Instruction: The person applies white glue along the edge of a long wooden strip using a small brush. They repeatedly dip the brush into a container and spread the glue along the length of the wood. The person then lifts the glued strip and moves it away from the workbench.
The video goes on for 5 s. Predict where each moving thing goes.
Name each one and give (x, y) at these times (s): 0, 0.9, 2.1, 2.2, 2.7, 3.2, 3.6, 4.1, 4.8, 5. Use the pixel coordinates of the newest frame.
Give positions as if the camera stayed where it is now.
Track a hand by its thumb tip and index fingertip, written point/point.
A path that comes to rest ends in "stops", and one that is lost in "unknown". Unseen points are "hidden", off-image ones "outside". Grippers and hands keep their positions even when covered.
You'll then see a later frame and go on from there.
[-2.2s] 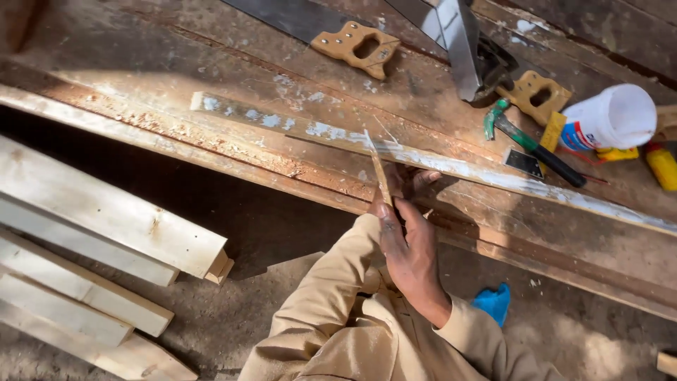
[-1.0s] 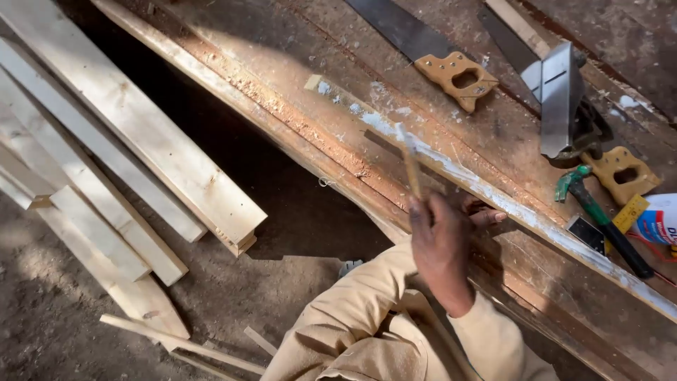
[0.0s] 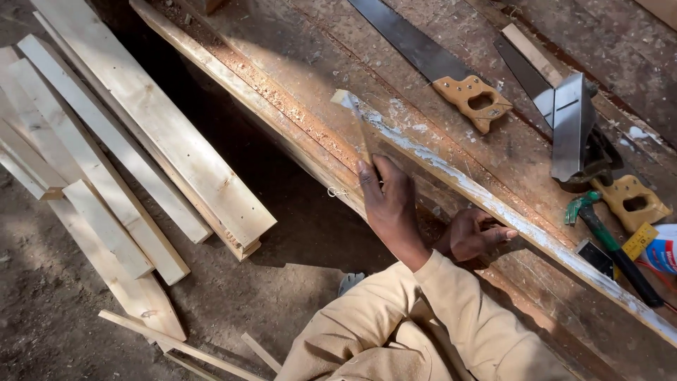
long thin wooden strip: (547, 242) (554, 241) (554, 255) (559, 257) (577, 264) (555, 253) (565, 256) (570, 265) (584, 266) (575, 259)
small wooden glue spreader stick: (365, 143) (377, 136) (498, 239) (455, 228) (509, 231) (495, 258) (526, 251) (565, 289) (572, 282) (619, 298)
left hand: (503, 231)/(499, 234) (516, 227)/(511, 229) (504, 237)/(497, 229) (511, 240)/(497, 227) (524, 242)/(513, 234) (488, 233)/(485, 217) (502, 233)/(493, 234) (503, 237)/(499, 238) (519, 234)/(513, 238) (505, 229)/(500, 231)
right hand: (368, 161)/(356, 170) (379, 160)/(380, 186) (497, 268)/(480, 268) (473, 261)/(454, 266) (502, 256)/(477, 262) (493, 283)/(498, 275) (506, 290)/(508, 278) (549, 309)/(556, 302) (579, 317)/(558, 333) (597, 316)/(574, 326)

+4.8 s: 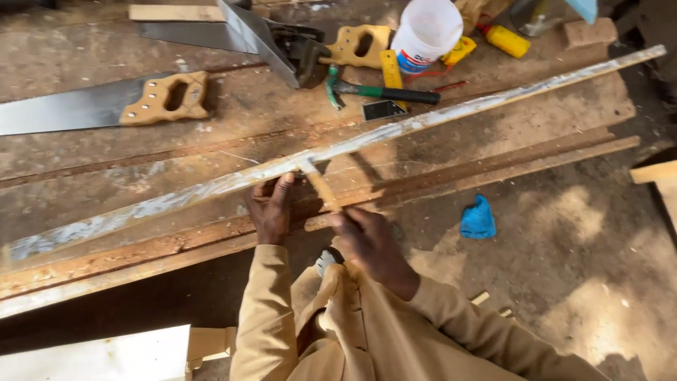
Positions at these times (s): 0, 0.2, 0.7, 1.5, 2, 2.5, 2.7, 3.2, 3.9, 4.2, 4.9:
long thin wooden strip: (351, 145) (347, 143) (356, 144) (366, 141) (374, 137) (381, 137) (378, 138) (376, 137) (375, 138) (369, 139) (367, 140)
small wooden glue spreader stick: (323, 189) (351, 171) (442, 146) (468, 132) (501, 123) (547, 113) (492, 132) (500, 124) (543, 114) (552, 98) (598, 82)
left hand: (290, 174)/(294, 178) (283, 177)/(286, 179) (287, 180)/(285, 179) (288, 179)/(290, 187) (298, 174)/(287, 203) (301, 172)/(296, 201) (302, 172)/(297, 202) (300, 171)/(294, 202) (298, 174)/(294, 203) (294, 174)/(290, 202) (294, 171)/(295, 191)
right hand: (348, 210)/(352, 233) (350, 201)/(347, 222) (440, 168)/(431, 182) (475, 155)/(471, 170) (488, 152)/(485, 174) (550, 135)/(532, 138) (517, 147)/(510, 168) (527, 139)/(506, 151) (553, 133)/(548, 141) (568, 120)/(549, 128) (608, 103)/(593, 115)

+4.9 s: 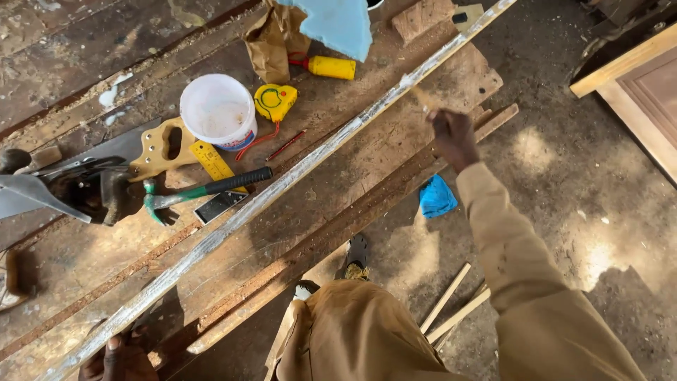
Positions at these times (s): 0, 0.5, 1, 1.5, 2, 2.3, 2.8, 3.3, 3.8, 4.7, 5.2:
long thin wooden strip: (212, 243) (218, 240) (212, 241) (194, 260) (140, 304) (144, 313) (181, 273) outside (125, 334) (124, 330) (128, 320)
small wooden glue spreader stick: (422, 97) (468, 78) (379, 141) (288, 219) (219, 286) (152, 356) outside outside outside outside outside
left hand: (113, 337)/(124, 354) (117, 333)/(126, 341) (116, 338)/(124, 349) (113, 337)/(111, 332) (93, 356)/(100, 356) (107, 358)/(106, 353) (155, 317)/(165, 318) outside (105, 361)/(116, 362) (107, 354)/(118, 343) (109, 343)/(127, 334)
right hand: (440, 117)/(432, 132) (480, 84)/(468, 89) (399, 161)/(388, 169) (308, 231)/(299, 241) (241, 309)/(245, 316) outside/(184, 376) outside outside outside outside outside

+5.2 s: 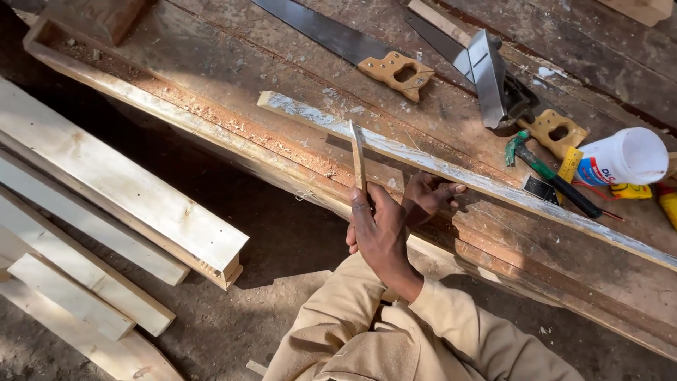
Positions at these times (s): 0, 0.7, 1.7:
small wooden glue spreader stick: (359, 164) (306, 162) (284, 157)
right hand: (347, 188)/(345, 216) (310, 197)/(317, 183) (294, 184)/(306, 166)

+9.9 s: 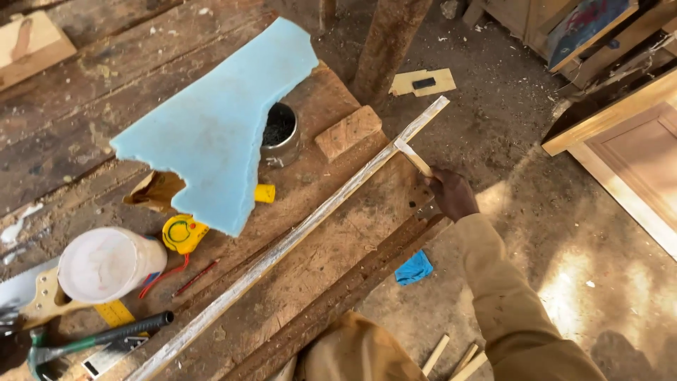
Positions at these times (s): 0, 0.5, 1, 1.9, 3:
small wooden glue spreader stick: (417, 160) (347, 236) (142, 294) (65, 277) (65, 277)
right hand: (427, 177)/(428, 168) (368, 251)/(372, 249) (162, 316)/(171, 298) (144, 308)/(159, 306) (60, 376)/(39, 372)

